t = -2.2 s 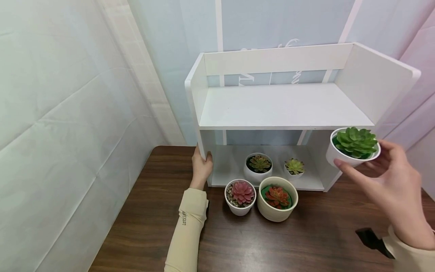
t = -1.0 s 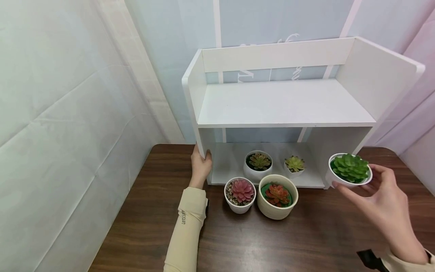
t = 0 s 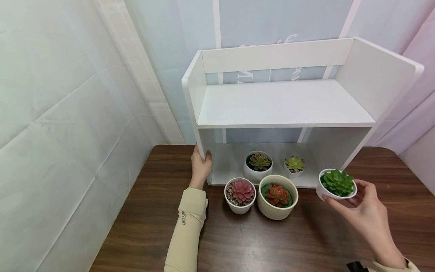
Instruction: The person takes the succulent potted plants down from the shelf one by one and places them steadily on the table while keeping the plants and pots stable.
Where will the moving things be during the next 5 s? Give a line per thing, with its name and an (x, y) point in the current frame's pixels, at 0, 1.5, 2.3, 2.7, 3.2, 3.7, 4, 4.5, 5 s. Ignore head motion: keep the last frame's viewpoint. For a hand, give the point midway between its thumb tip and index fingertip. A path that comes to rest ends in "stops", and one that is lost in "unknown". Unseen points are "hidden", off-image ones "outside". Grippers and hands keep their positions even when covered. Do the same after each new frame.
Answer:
bright green succulent in white pot: (336, 186) (326, 198) (320, 199) (320, 199) (319, 200) (320, 202) (319, 202) (316, 202) (316, 202)
right hand: (348, 192) (337, 204) (331, 206) (331, 205) (331, 206) (331, 207) (330, 206) (331, 197) (319, 186)

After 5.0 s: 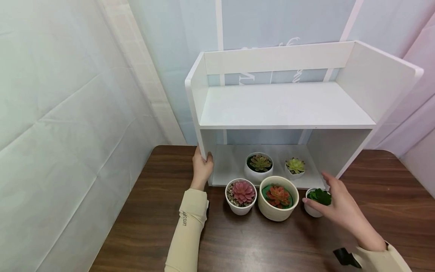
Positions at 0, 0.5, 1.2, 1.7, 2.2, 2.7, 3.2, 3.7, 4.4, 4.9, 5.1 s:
pink-tipped green succulent in round white pot: (259, 166) (259, 166) (259, 166) (259, 166) (259, 166) (258, 165) (259, 166) (259, 165) (261, 164) (264, 160) (265, 158)
right hand: (320, 187) (304, 174) (283, 166) (276, 164) (273, 163) (268, 163) (265, 166) (265, 166) (267, 165) (270, 160) (273, 158)

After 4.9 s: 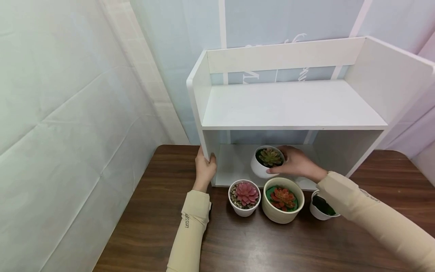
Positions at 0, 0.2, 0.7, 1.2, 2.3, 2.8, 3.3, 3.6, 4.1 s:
pink-tipped green succulent in round white pot: (268, 161) (269, 159) (274, 157) (280, 162) (283, 188) (278, 201) (272, 212) (267, 220) (261, 230)
right hand: (274, 161) (277, 159) (283, 158) (290, 162) (294, 189) (288, 203) (282, 214) (277, 222) (270, 230)

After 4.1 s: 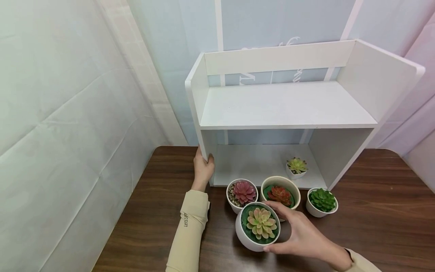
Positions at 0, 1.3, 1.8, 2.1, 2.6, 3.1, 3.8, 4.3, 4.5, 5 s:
pink-tipped green succulent in round white pot: (258, 226) (252, 233) stops
right hand: (267, 227) (259, 234) (259, 234) (259, 233) (259, 233) (265, 233) (283, 230) (295, 219) (298, 215) (307, 202)

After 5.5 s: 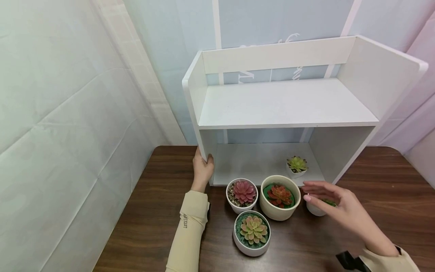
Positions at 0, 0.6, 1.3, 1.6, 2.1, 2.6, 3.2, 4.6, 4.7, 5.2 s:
right hand: (310, 194) (311, 183) (313, 175) (310, 173) (308, 174) (306, 174) (306, 170) stops

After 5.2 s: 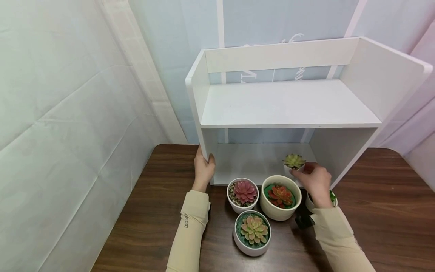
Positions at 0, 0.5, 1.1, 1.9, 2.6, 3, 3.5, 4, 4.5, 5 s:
yellow-green succulent in small white pot: (294, 164) (299, 163) (303, 165) (310, 177) (318, 200) (316, 216) (307, 227) (302, 231) stops
right hand: (304, 170) (309, 169) (314, 170) (320, 182) (330, 207) (328, 223) (318, 235) (311, 238) stops

